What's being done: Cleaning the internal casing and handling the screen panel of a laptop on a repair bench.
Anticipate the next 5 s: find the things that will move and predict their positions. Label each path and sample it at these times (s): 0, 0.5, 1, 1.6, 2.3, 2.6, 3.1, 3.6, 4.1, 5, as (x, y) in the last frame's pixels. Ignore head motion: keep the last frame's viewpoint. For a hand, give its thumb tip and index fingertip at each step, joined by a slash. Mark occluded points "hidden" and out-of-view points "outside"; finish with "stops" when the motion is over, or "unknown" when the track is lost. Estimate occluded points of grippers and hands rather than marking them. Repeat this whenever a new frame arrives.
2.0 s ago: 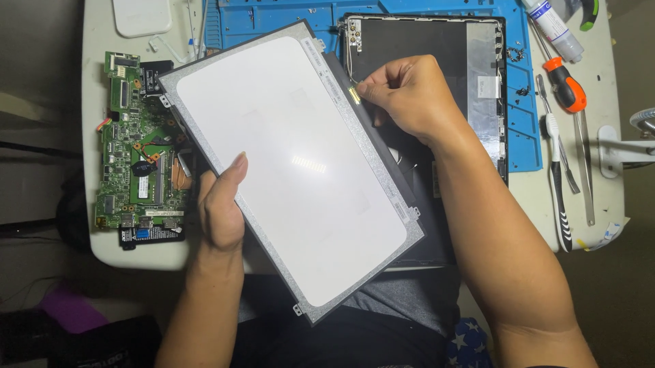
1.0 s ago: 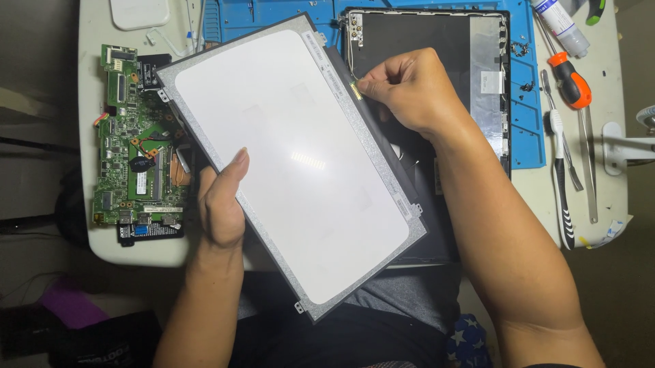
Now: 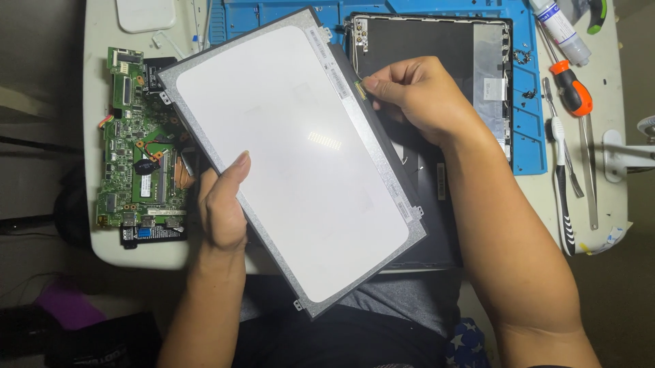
laptop LCD screen panel: (294, 165) (295, 165) (297, 171) (299, 172) (301, 175) (301, 175) (303, 180) (292, 172) (381, 99) (479, 136)
left hand: (244, 160)/(246, 149) (245, 160)/(248, 148) (246, 159)/(246, 150) (249, 156)/(243, 146) (252, 150)/(245, 141) (251, 149)/(245, 143) (240, 156)/(240, 148) (255, 142)/(258, 141) (366, 54)/(375, 24) (353, 190)/(362, 179)
right hand: (365, 84)/(372, 100) (366, 80)/(380, 92) (364, 89)/(372, 105) (372, 86)/(373, 103) (377, 90)/(372, 97) (383, 100)/(371, 99) (389, 119)/(365, 109) (353, 251)/(339, 153) (415, 246)/(396, 159) (567, 178)/(563, 138)

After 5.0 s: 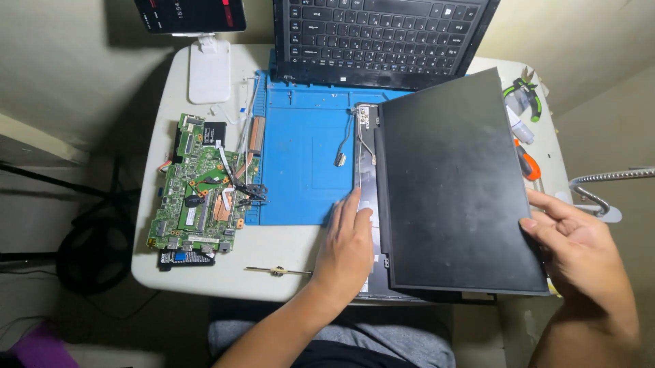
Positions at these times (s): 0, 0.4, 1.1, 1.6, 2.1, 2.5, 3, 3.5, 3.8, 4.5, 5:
laptop LCD screen panel: (457, 189) (468, 185) (460, 189) (458, 193) (438, 193) (432, 199) (428, 201) (426, 201) (423, 201) (425, 204) (438, 213)
black laptop lid casing: (425, 198) (425, 198) (425, 198) (425, 198) (425, 198) (425, 198) (425, 198) (425, 198) (425, 198) (425, 198) (434, 214)
thin antenna wires: hidden (371, 225) (374, 226) (366, 222) (350, 214) (353, 215) (354, 217) (356, 217) (356, 218) (352, 219) (362, 227)
left hand: (359, 227)/(366, 218) (360, 220)/(358, 225) (367, 242)/(349, 213) (353, 238)/(344, 247) (340, 234)/(345, 240) (348, 233)/(346, 242) (349, 232)/(346, 241) (349, 234)/(345, 243) (349, 235)/(345, 244) (348, 235)/(346, 244) (359, 246)/(360, 253)
right hand: (525, 222)/(520, 193) (537, 208)/(533, 180) (522, 217)/(520, 188) (520, 219)/(516, 191) (496, 231)/(498, 201) (489, 239)/(493, 209) (477, 238)/(489, 209) (468, 241)/(488, 218) (463, 248)/(481, 224) (460, 304)/(454, 337) (450, 304)/(452, 283)

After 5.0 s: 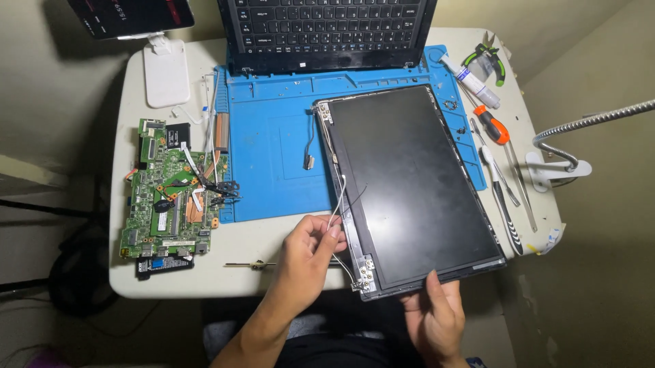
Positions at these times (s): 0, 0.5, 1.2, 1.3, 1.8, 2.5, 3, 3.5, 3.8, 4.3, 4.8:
laptop LCD screen panel: (409, 186) (429, 193) (398, 252) (400, 254) (403, 264) (409, 265) (386, 246) (333, 182) (330, 160) (327, 159) (331, 154)
black laptop lid casing: (406, 188) (426, 196) (396, 252) (399, 254) (400, 264) (406, 264) (385, 247) (334, 183) (332, 161) (329, 159) (333, 154)
thin antenna wires: (336, 210) (382, 249) (420, 329) (419, 331) (419, 336) (425, 334) (430, 323) (389, 237) (385, 207) stops
left hand: (334, 229)/(337, 235) (265, 203)/(260, 186) (281, 209)/(265, 240) (281, 217)/(267, 248) (300, 220)/(279, 246) (297, 221)/(276, 253) (263, 199)/(284, 205) (206, 155)/(225, 160) (207, 124)/(226, 134) (207, 140)/(212, 163) (211, 138)/(226, 157)
right hand: (433, 275)/(435, 254) (479, 282)/(484, 248) (521, 275)/(504, 267) (528, 263)/(510, 264) (527, 260)/(515, 254) (531, 259)/(524, 257) (510, 226)/(500, 211) (447, 140)/(449, 113) (432, 95)/(429, 97) (427, 74)/(432, 94) (433, 72)/(432, 92)

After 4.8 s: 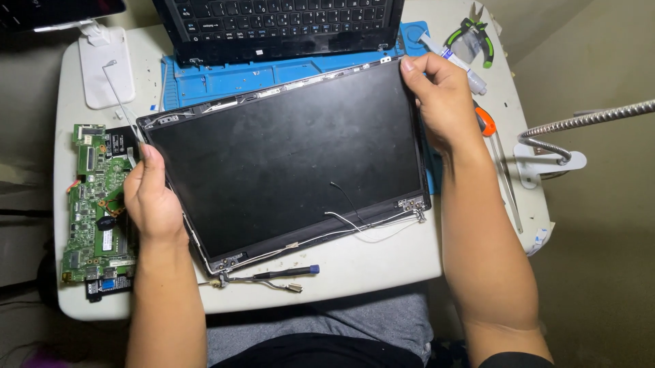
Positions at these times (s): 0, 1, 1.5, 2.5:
laptop LCD screen panel: (292, 159) (299, 155) (308, 155) (299, 156)
black laptop lid casing: (292, 162) (299, 157) (309, 156) (299, 158)
left hand: (147, 150)/(168, 170) (157, 147)/(170, 182) (162, 146)/(177, 165) (166, 147)/(171, 180)
right hand: (403, 62)/(403, 86) (409, 65)/(412, 77) (420, 59)/(421, 76) (409, 56)/(408, 74)

